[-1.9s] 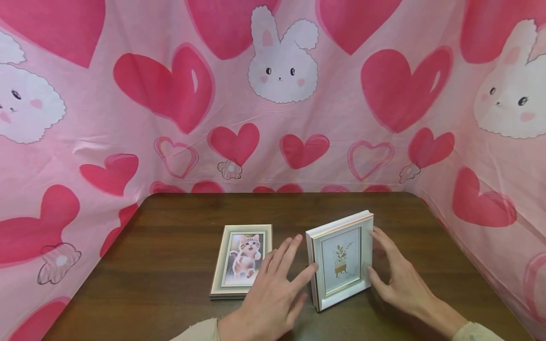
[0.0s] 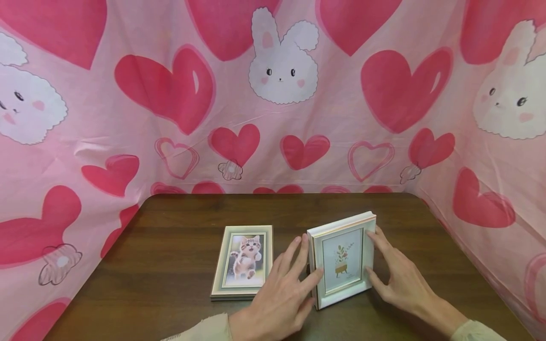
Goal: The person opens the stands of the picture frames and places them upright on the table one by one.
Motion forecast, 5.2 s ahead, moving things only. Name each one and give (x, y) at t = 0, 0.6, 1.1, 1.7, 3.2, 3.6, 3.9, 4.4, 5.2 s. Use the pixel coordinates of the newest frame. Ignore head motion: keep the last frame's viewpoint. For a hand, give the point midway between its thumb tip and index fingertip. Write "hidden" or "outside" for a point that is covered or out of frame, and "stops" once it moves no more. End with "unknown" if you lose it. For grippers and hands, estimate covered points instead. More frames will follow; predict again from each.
white picture frame with plant print: (342, 260) (342, 256) (344, 253) (346, 249) (349, 240) stops
left hand: (321, 288) (319, 280) (319, 273) (320, 267) (321, 248) (321, 244) (322, 243) (322, 241) (312, 255)
right hand: (372, 254) (373, 253) (375, 252) (377, 251) (378, 244) (379, 243) (378, 243) (384, 239) (358, 249)

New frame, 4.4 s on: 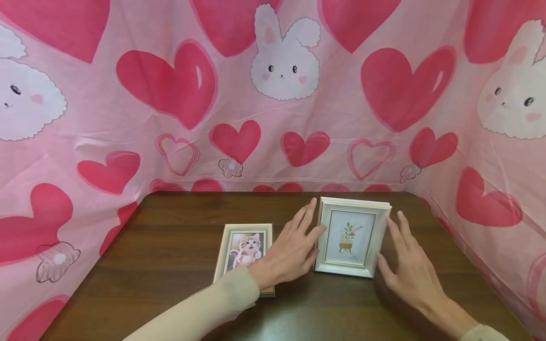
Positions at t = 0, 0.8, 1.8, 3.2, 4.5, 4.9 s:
left hand: (323, 240) (313, 253) (288, 266) (243, 255) (222, 251) (222, 255)
right hand: (386, 238) (360, 248) (327, 263) (294, 264) (270, 258) (268, 258)

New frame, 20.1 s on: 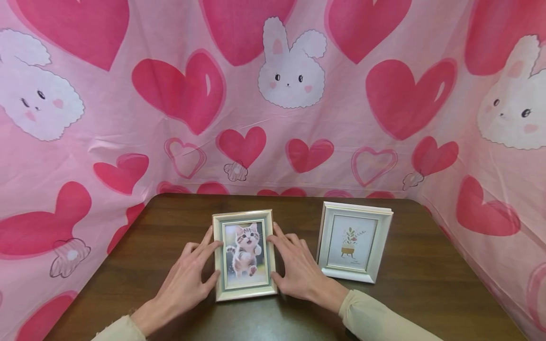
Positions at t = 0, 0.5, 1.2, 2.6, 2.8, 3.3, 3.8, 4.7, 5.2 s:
left hand: (219, 261) (219, 263) (219, 264) (218, 268) (218, 269) (218, 272) (219, 277) (222, 277) (222, 281)

